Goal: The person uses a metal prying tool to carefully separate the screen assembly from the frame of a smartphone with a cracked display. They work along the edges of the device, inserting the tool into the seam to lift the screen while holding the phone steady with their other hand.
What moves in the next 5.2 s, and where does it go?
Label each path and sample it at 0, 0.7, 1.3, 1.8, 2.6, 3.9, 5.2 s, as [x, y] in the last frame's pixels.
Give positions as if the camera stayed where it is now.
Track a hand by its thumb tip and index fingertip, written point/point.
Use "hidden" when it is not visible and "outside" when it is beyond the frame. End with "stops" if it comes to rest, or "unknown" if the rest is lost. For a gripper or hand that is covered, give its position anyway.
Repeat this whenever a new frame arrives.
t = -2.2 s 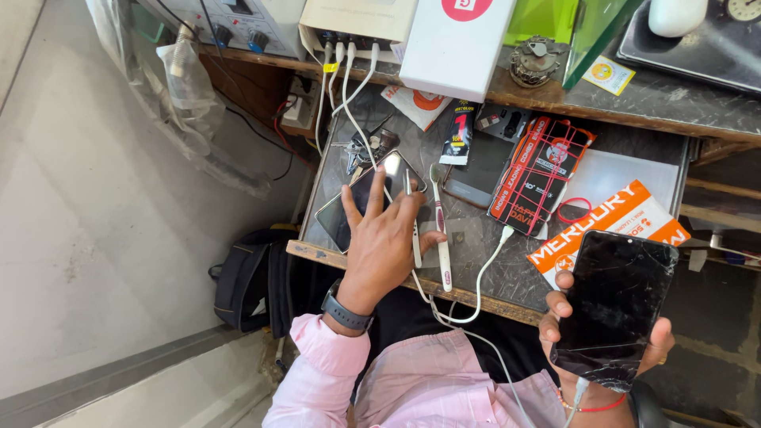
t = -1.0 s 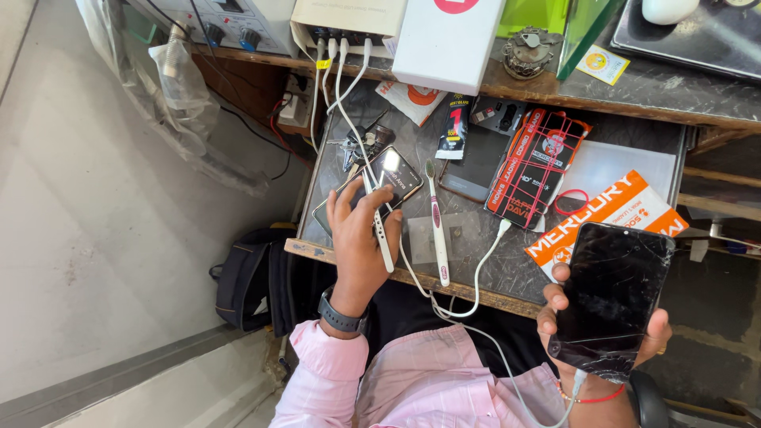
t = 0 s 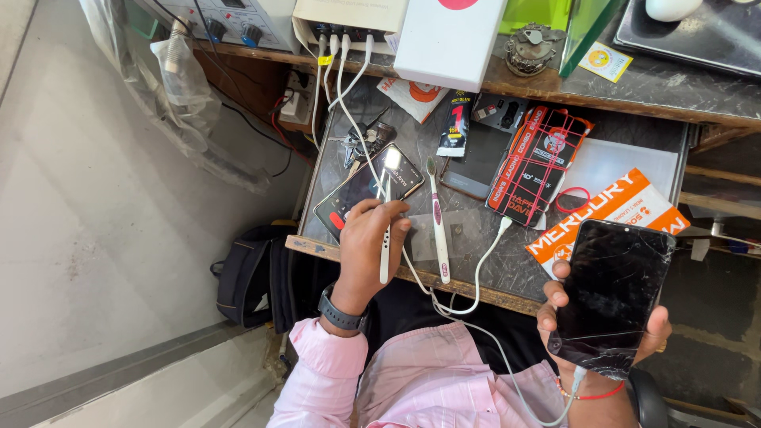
black smartphone with cracked screen: [611, 300] [606, 300] [592, 301] [586, 316] [581, 318] [549, 323] [558, 317]
metal tweezers: [385, 233] [385, 235] [489, 302] [515, 291] [510, 286] [486, 283] [443, 269]
left hand: [409, 217]/[405, 207] [409, 225]/[402, 213] [529, 318]/[522, 283] [556, 307]/[556, 268] [546, 300]/[547, 264] [525, 293]/[521, 265] [479, 272]/[473, 250]
right hand: [675, 316]/[597, 253] [667, 315]/[594, 259] [652, 318]/[564, 258] [653, 332]/[551, 275] [645, 334]/[547, 277] [593, 344]/[523, 279] [612, 335]/[525, 274]

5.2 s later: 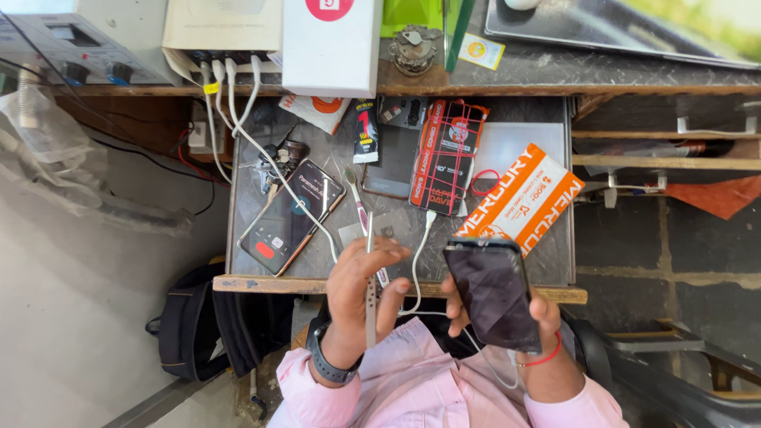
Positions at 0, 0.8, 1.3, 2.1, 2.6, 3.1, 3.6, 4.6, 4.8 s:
metal tweezers: [370, 283] [413, 255] [449, 259] [444, 256] [444, 251] [443, 258] [442, 260] [429, 262] [421, 263]
left hand: [406, 277]/[395, 256] [403, 267]/[445, 222] [427, 274]/[484, 231] [429, 283]/[474, 221] [432, 282]/[480, 217] [435, 313]/[471, 216] [436, 319]/[472, 219] [450, 295]/[452, 213] [436, 280]/[435, 212]
right hand: [540, 302]/[457, 260] [558, 294]/[468, 264] [542, 286]/[457, 273] [541, 286]/[454, 269] [539, 283]/[453, 267] [536, 286]/[453, 267] [531, 287]/[451, 270] [530, 281]/[453, 261] [527, 280]/[450, 263]

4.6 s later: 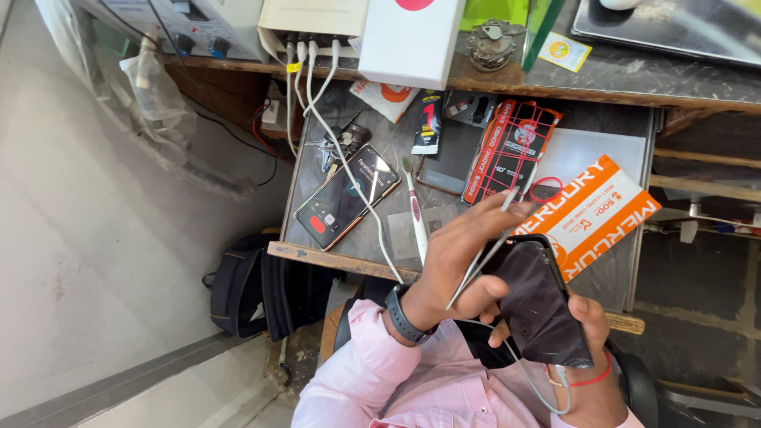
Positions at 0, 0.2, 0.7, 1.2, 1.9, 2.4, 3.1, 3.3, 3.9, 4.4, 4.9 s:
black smartphone with cracked screen: [535, 302] [534, 300] [531, 298] [614, 277] [592, 268] [550, 292] [534, 303] [533, 305] [539, 315] [618, 274] [635, 284]
metal tweezers: [484, 253] [474, 254] [463, 253] [460, 253] [463, 233] [466, 240] [450, 264] [448, 263] [453, 263] [470, 245] [471, 254]
left hand: [502, 286]/[513, 212] [489, 272]/[495, 209] [468, 272]/[480, 211] [461, 267]/[476, 215] [468, 244]/[480, 206] [470, 269]/[477, 209] [443, 307]/[471, 220] [442, 307]/[474, 221] [464, 291]/[475, 218] [476, 278]/[476, 213] [479, 277]/[479, 215]
right hand: [582, 298]/[501, 267] [579, 296]/[497, 267] [572, 290]/[494, 267] [681, 288]/[598, 236] [656, 272]/[557, 231] [596, 286]/[503, 277] [570, 301]/[496, 281] [569, 300]/[496, 278] [577, 313]/[501, 287] [685, 277]/[591, 226] [708, 295]/[612, 235]

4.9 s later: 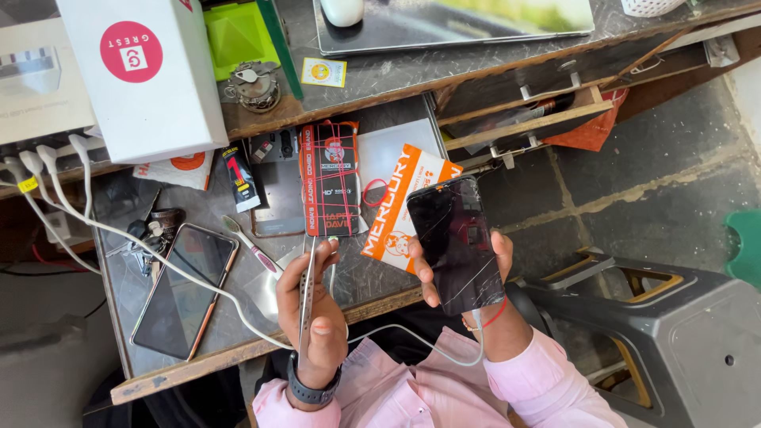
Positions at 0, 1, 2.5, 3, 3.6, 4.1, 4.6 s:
black smartphone with cracked screen: [457, 245] [427, 280] [392, 296] [386, 299] [385, 294] [401, 288] [403, 285]
metal tweezers: [308, 300] [319, 266] [330, 302] [326, 308] [290, 337] [321, 341] [383, 364]
left hand: [320, 322]/[305, 254] [282, 325]/[341, 203] [384, 308]/[333, 244] [380, 314]/[327, 249] [284, 359]/[302, 297] [319, 378]/[319, 307] [408, 342]/[388, 342]
right hand: [504, 228]/[423, 212] [464, 260]/[383, 255] [398, 322]/[380, 244] [394, 328]/[374, 247] [389, 322]/[377, 249] [407, 305]/[380, 243] [424, 305]/[379, 246]

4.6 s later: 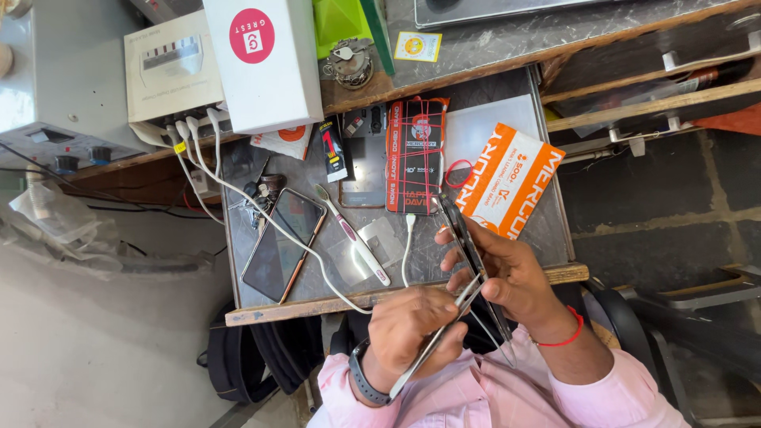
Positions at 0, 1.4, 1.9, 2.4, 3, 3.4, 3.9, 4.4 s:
metal tweezers: [438, 335] [440, 347] stops
right hand: [490, 287]/[453, 221] [481, 294]/[454, 219] [483, 294]/[451, 223] [477, 296]/[446, 225] stops

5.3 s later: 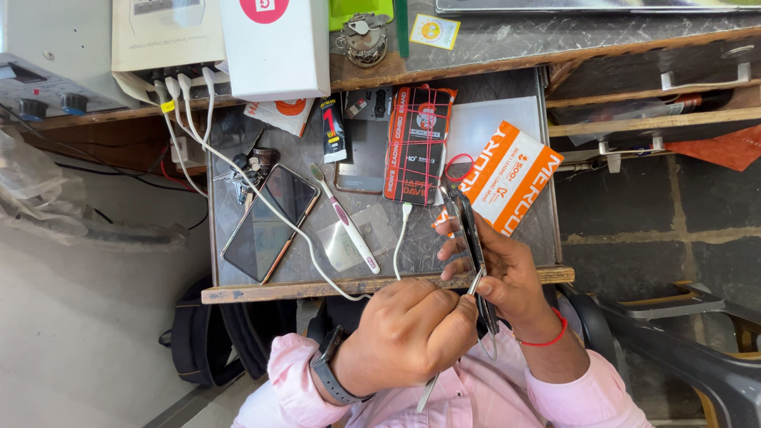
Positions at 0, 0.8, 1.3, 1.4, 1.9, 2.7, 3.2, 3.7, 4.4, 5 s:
black smartphone with cracked screen: [474, 259] [476, 260] [474, 255] [473, 250] [473, 247] [476, 254] [510, 253] [532, 238] [540, 241] [531, 256]
metal tweezers: [452, 338] [452, 340] [452, 335] [453, 334] [453, 328] [452, 336] [415, 318] [428, 307] [422, 285] [425, 287]
left hand: [465, 318]/[463, 308] [467, 317]/[462, 313] [469, 307]/[466, 303] [468, 309]/[467, 303] [470, 305]/[468, 296] [467, 314]/[469, 300] [444, 300]/[435, 285] [466, 328]/[450, 284] [456, 292]/[440, 257] [445, 277]/[437, 259]
right hand: [483, 284]/[456, 212] [482, 282]/[460, 211] [484, 283]/[458, 213] [482, 284]/[459, 214] [480, 280]/[459, 210] [483, 286]/[462, 213] [556, 267]/[481, 220] [590, 245]/[511, 204] [602, 245]/[517, 202] [594, 264]/[499, 216]

